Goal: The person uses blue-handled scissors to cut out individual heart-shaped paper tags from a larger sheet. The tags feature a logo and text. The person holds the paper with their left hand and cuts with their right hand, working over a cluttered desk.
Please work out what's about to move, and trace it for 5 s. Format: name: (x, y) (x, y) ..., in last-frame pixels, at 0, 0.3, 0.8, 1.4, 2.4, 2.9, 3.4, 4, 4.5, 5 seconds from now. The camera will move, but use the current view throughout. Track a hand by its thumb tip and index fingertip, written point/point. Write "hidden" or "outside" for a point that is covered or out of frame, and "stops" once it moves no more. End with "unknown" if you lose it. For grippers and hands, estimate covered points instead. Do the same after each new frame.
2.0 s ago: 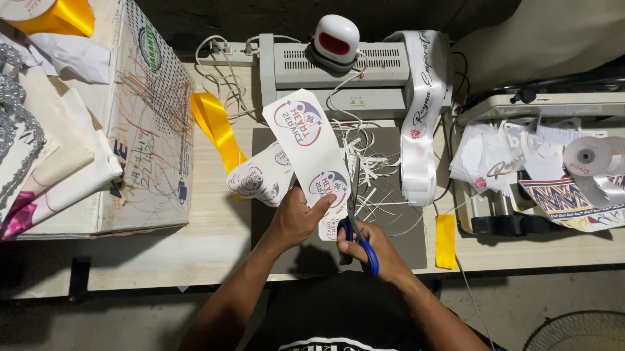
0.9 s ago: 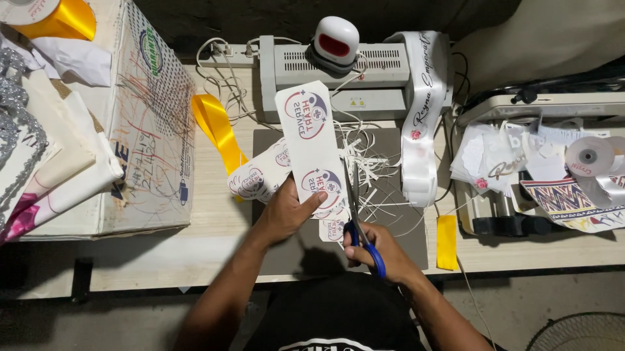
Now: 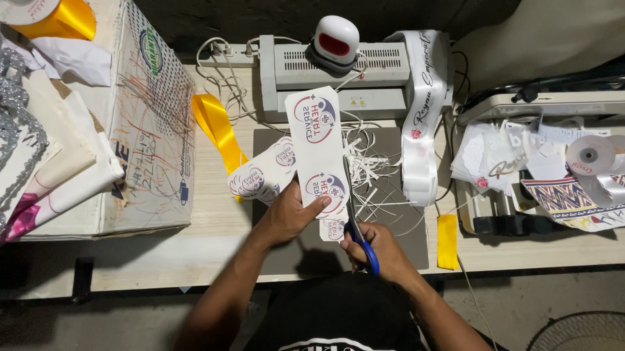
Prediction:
blue-handled scissors: (354, 223) (351, 224) (353, 225) (356, 223) (363, 223) (361, 222) (359, 220) (369, 224) stops
paper strip with two heart logos: (318, 153) (318, 154) (319, 161) (321, 173) (330, 183) (330, 180) (332, 180) (338, 204) (338, 204) (328, 205)
left hand: (328, 199)/(326, 182) (319, 187)/(286, 134) (319, 183)/(323, 159) (319, 198)/(326, 160) (328, 208)/(340, 172) (329, 209)/(338, 172) (328, 194)/(335, 164) (336, 206)/(349, 174) (336, 206)/(347, 173) (325, 207)/(343, 172)
right hand: (342, 244)/(348, 248) (340, 245)/(347, 250) (341, 245)/(348, 249) (342, 242)/(344, 241) (348, 237)/(343, 232) (344, 236)/(347, 241) (344, 239)/(350, 242) (351, 242)/(347, 233) (350, 239)/(345, 235) (359, 246)/(368, 246)

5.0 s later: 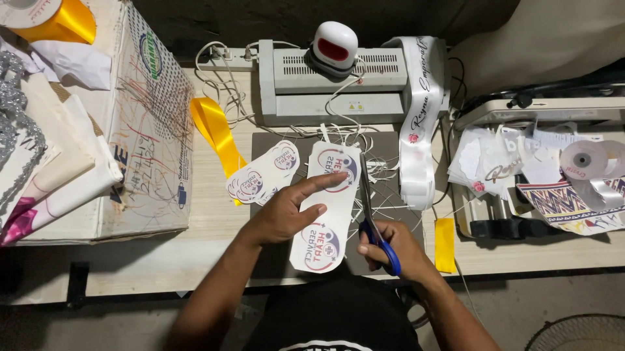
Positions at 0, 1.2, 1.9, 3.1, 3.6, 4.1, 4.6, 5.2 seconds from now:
blue-handled scissors: (370, 224) (386, 222) (398, 190) (348, 221) (351, 221) (363, 230) (358, 235) (359, 241)
paper strip with two heart logos: (326, 207) (309, 212) (337, 198) (292, 174) (289, 171) (296, 152) (308, 147) (316, 160)
left hand: (323, 209)/(341, 174) (311, 215)/(338, 191) (304, 191)/(324, 179) (332, 188)/(329, 179) (330, 188)/(326, 168) (326, 191)/(329, 160) (324, 185)/(325, 176) (330, 199)/(330, 186)
right hand: (357, 247)/(366, 248) (382, 247)/(395, 248) (376, 205)/(371, 203) (333, 243)/(333, 239) (338, 242)/(342, 245) (356, 253)/(363, 255) (350, 259)/(356, 258) (348, 268)/(350, 264)

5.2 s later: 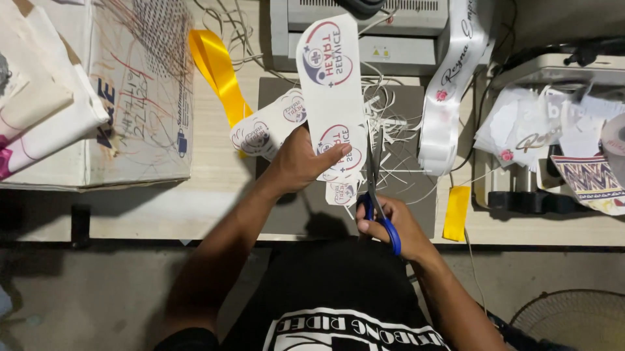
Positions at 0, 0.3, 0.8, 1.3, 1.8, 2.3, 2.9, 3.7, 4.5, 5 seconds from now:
blue-handled scissors: (373, 197) (372, 194) (369, 193) (368, 191) (374, 189) (376, 188) (382, 188) (389, 167) (405, 169) (415, 171)
paper strip with two heart logos: (334, 100) (340, 104) (336, 101) (337, 100) (350, 121) (352, 127) (359, 133) (369, 147) (356, 148) (340, 152)
left hand: (348, 148)/(347, 133) (350, 155)/(348, 140) (348, 155)/(346, 142) (348, 154)/(347, 143) (355, 170)/(354, 164) (356, 172)/(357, 166) (359, 183)/(362, 173) (357, 193)/(360, 173) (335, 193)/(342, 169) (317, 193)/(320, 173)
right hand: (359, 224)/(360, 220) (357, 220)/(360, 216) (355, 219)/(359, 216) (354, 214)/(359, 220) (355, 210)/(360, 212) (355, 206)/(363, 211) (358, 198)/(360, 200) (371, 184)/(366, 185) (390, 189)/(398, 194) (408, 194)/(420, 197)

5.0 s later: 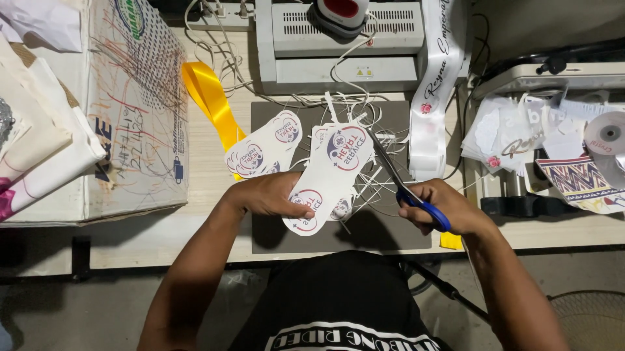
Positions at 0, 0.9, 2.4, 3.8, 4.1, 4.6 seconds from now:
blue-handled scissors: (404, 191) (387, 186) (387, 183) (388, 188) (360, 209) (356, 210)
paper strip with two heart logos: (328, 179) (303, 187) (249, 166) stops
paper strip with two heart logos: (319, 144) (319, 144) (341, 170) (334, 180) (305, 169) (309, 168)
left hand: (311, 216)/(314, 196) (289, 173)/(289, 169) (319, 180)/(318, 177) (348, 201)/(350, 193) (333, 174)/(332, 165) (343, 178)/(342, 171)
right hand: (399, 214)/(411, 215) (371, 201)/(372, 200) (378, 197)/(393, 195) (368, 201)/(369, 189) (347, 230)/(344, 221) (340, 237)/(338, 228)

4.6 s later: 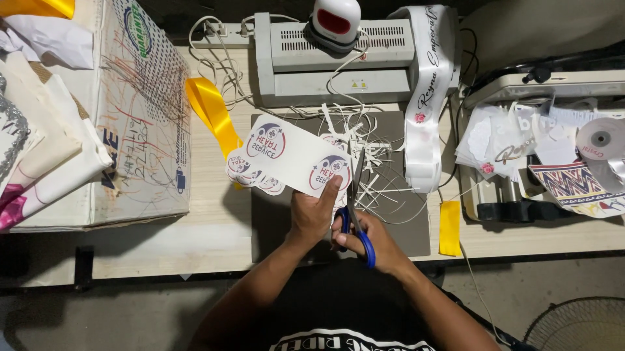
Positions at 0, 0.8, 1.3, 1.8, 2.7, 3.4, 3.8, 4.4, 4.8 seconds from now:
blue-handled scissors: (353, 212) (360, 215) (371, 219) (359, 219) (358, 214) (361, 210) (364, 214) (373, 217) (373, 217)
paper strip with two heart logos: (296, 157) (295, 146) (301, 141) (303, 138) (314, 141) (327, 150) (333, 159) (342, 172) (343, 174)
left hand: (338, 180)/(337, 173) (334, 178)/(335, 166) (327, 180)/(327, 161) (325, 182)/(328, 164) (330, 188)/(332, 173) (333, 199)/(337, 181) (331, 163)/(326, 143) (339, 179)/(338, 156) (340, 182)/(339, 159)
right hand: (337, 237)/(335, 230) (352, 238)/(354, 239) (363, 242)/(372, 243) (352, 244)/(358, 244) (348, 236)/(357, 240) (347, 228)/(354, 234) (346, 232)/(353, 235) (351, 229)/(347, 219) (351, 229)/(349, 220)

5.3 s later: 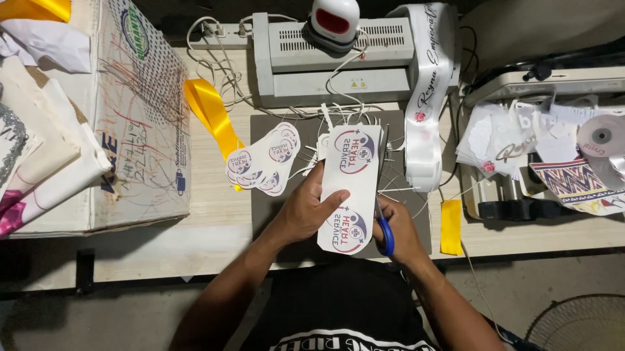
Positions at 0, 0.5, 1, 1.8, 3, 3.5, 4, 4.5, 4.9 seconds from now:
blue-handled scissors: (379, 207) (390, 204) (395, 207) (408, 172) (364, 212) (379, 221) (358, 221) (359, 216) (361, 212)
paper strip with two heart logos: (349, 189) (331, 189) (323, 193) (329, 181) (295, 165) (296, 143) (309, 137) (319, 131) (325, 139)
left hand: (347, 193)/(348, 161) (330, 193)/(335, 153) (322, 198)/(332, 159) (333, 202)/(344, 183) (337, 176)/(330, 144) (331, 180)/(336, 141) (334, 176)/(329, 162) (338, 182)/(334, 164) (340, 188)/(339, 180)
right hand: (358, 218)/(354, 207) (379, 224)/(385, 227) (385, 230)/(393, 230) (382, 187)/(381, 187) (354, 236)/(357, 237) (371, 245)/(382, 247) (347, 246)/(354, 246) (349, 240)/(354, 242) (348, 237)/(354, 239)

